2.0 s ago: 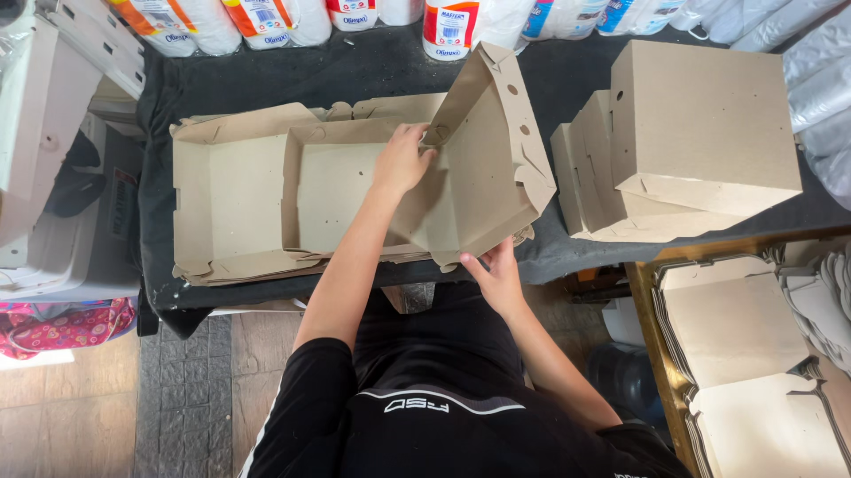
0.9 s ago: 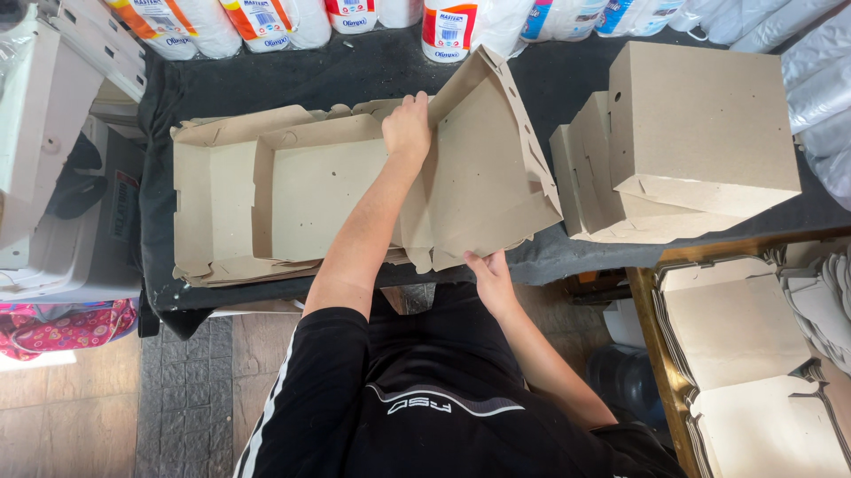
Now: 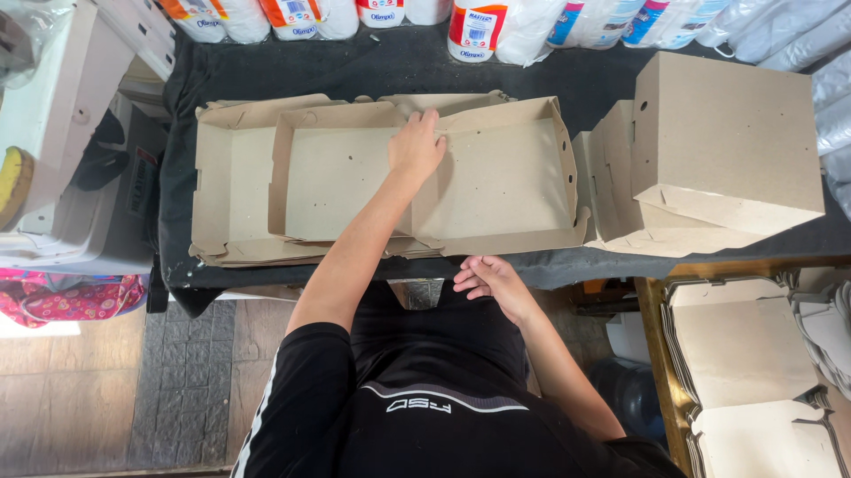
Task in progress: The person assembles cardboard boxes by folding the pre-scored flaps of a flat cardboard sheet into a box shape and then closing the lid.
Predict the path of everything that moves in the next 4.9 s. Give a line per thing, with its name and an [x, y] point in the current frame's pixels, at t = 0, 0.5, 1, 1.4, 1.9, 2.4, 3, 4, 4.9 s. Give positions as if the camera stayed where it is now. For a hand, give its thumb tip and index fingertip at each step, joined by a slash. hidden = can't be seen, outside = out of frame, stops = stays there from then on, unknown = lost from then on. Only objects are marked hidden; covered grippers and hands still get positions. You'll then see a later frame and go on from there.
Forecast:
brown cardboard clamshell box: [425, 177] [411, 184] [405, 186] [411, 186] [401, 189] [392, 186] [401, 189] stops
left hand: [441, 139]/[434, 124] [324, 188]/[316, 177] [281, 232]/[270, 233] [287, 235]/[278, 241] [282, 221]/[268, 240] [314, 242]/[286, 256] [320, 261]/[282, 242] [325, 313]/[300, 282] [332, 306]/[303, 281]
right hand: [472, 259]/[461, 266] [434, 267]/[424, 271] [403, 264]/[394, 264] [397, 266]/[389, 264] [380, 266]/[376, 249] [334, 265]/[327, 259] [341, 279]/[335, 275] [322, 141]/[296, 134] [312, 146]/[311, 148]

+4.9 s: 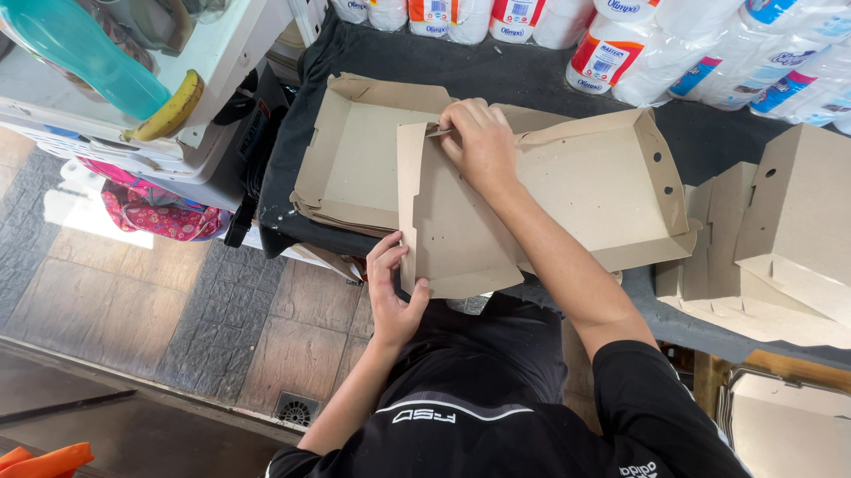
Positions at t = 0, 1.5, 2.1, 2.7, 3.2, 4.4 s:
brown cardboard clamshell box: [525, 193] [483, 176] [459, 168] [453, 164] [461, 164] [462, 168]
left hand: [427, 278]/[406, 248] [337, 222]/[340, 195] [309, 180]/[297, 142] [430, 190]/[427, 165] [503, 171]/[505, 136] [512, 166]/[502, 141]
right hand: [446, 129]/[447, 131] [439, 203]/[431, 187] [476, 249]/[471, 216] [530, 223]/[532, 201] [546, 238]/[556, 213] [561, 239]/[565, 223]

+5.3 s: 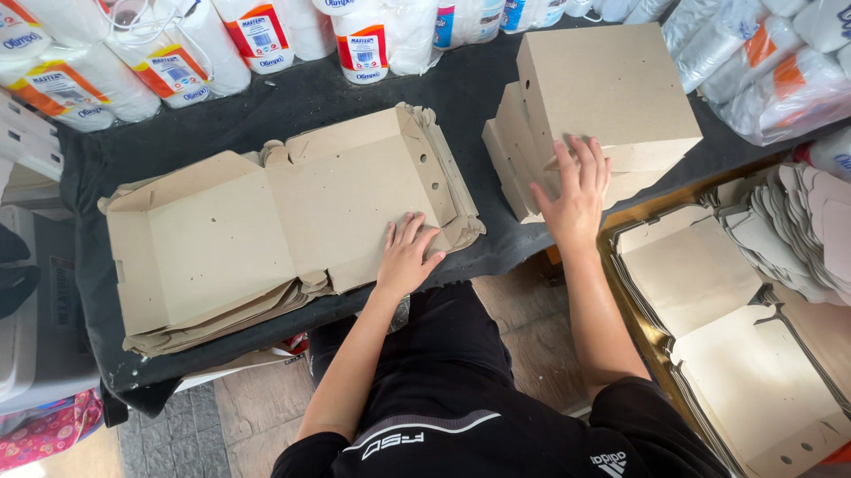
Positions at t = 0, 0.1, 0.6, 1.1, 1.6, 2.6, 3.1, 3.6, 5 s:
brown cardboard clamshell box: [608, 96] [607, 96] [570, 90] [443, 101] [374, 184] [399, 194] [376, 201] [321, 217] [282, 249]
left hand: [444, 254]/[437, 231] [444, 254]/[437, 231] [444, 255]/[437, 233] [415, 228]/[395, 186] [370, 223]/[350, 188] [323, 255]/[309, 236] [232, 269]/[215, 256] [351, 267]/[341, 249] [423, 262]/[414, 267]
right hand: [534, 184]/[557, 143] [533, 179]/[555, 143] [526, 163]/[551, 136] [476, 191]/[518, 149] [441, 228]/[459, 175] [516, 155]/[523, 133] [543, 166]/[534, 155] [471, 212]/[467, 187] [442, 251]/[437, 218]

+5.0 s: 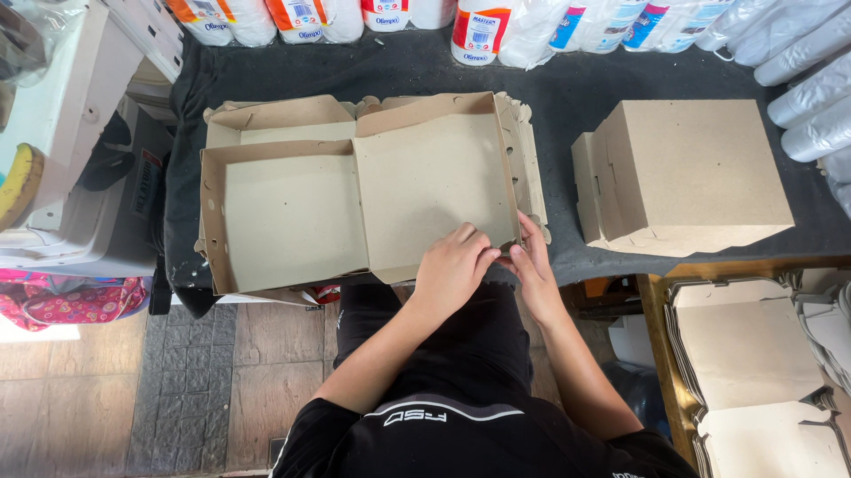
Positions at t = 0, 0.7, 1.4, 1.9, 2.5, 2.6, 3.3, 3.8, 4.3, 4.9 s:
left hand: [495, 251]/[483, 254] [492, 248]/[477, 252] [461, 140]/[472, 110] [462, 134]/[466, 134] [467, 141]/[471, 139] [470, 137]/[472, 134] [422, 183]/[420, 177] [341, 276]/[340, 272] [339, 267]/[342, 259] [356, 277]/[351, 282]
right hand: [516, 246]/[518, 213] [514, 249]/[514, 217] [535, 254]/[522, 229] [537, 253]/[523, 232] [539, 252]/[525, 236] [543, 253]/[531, 236] [577, 225]/[541, 216] [446, 266]/[431, 249] [376, 286]/[380, 255] [365, 269]/[354, 277]

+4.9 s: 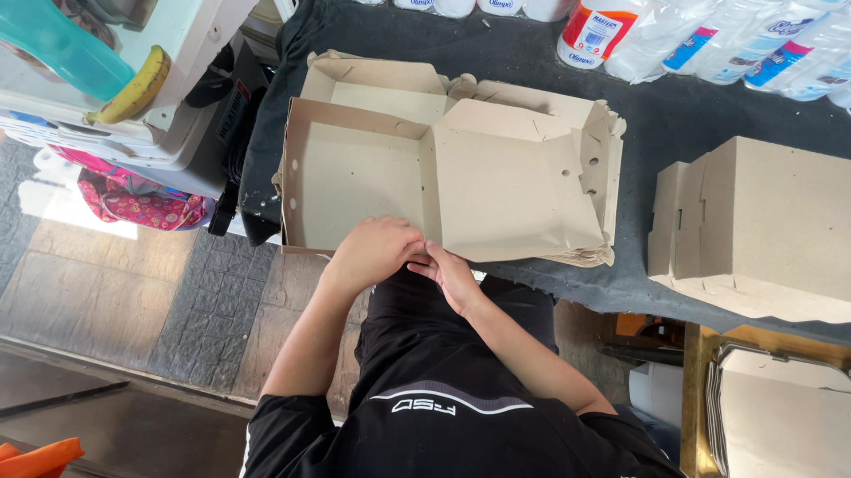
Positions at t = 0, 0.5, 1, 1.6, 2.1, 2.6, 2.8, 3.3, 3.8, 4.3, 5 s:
brown cardboard clamshell box: [436, 183] [438, 191] [438, 202] [447, 201] [483, 175] [478, 172] [477, 169] [475, 165] [508, 170] [546, 182] [555, 192]
left hand: [419, 245]/[412, 249] [393, 156]/[399, 146] [371, 137]/[382, 133] [376, 133]/[384, 140] [396, 164]/[394, 138] [332, 184]/[305, 175] [313, 188]/[307, 181] [373, 208]/[340, 168] [461, 248]/[454, 206] [505, 289]/[518, 255] [515, 297]/[529, 263]
right hand: [426, 241]/[412, 246] [432, 272]/[430, 266] [423, 274]/[432, 266] [431, 278]/[426, 276] [477, 241]/[468, 230] [479, 234]/[468, 225] [479, 234]/[468, 227] [475, 240]/[441, 250] [498, 247]/[490, 243] [511, 255]/[514, 244] [533, 253]/[529, 238]

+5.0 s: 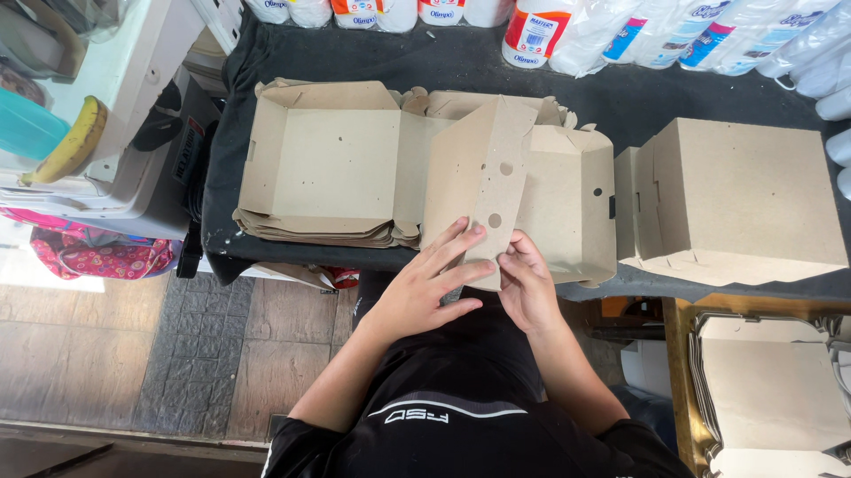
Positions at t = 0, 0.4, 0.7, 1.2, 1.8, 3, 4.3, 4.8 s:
brown cardboard clamshell box: [513, 194] [515, 194] [517, 201] [522, 215] [525, 214] [533, 218] [501, 192] [479, 160]
left hand: [488, 303]/[496, 268] [493, 306]/[502, 269] [493, 309]/[500, 280] [502, 324]/[506, 297] [497, 316]/[502, 290] [460, 298]/[472, 254] [373, 238]/[368, 227] [338, 225]/[333, 212]
right hand: [502, 255]/[497, 241] [506, 250]/[501, 236] [521, 229]/[508, 211] [554, 155]/[550, 147] [545, 166]/[538, 138] [551, 106]/[535, 81] [508, 286]/[511, 243] [548, 237]/[521, 225]

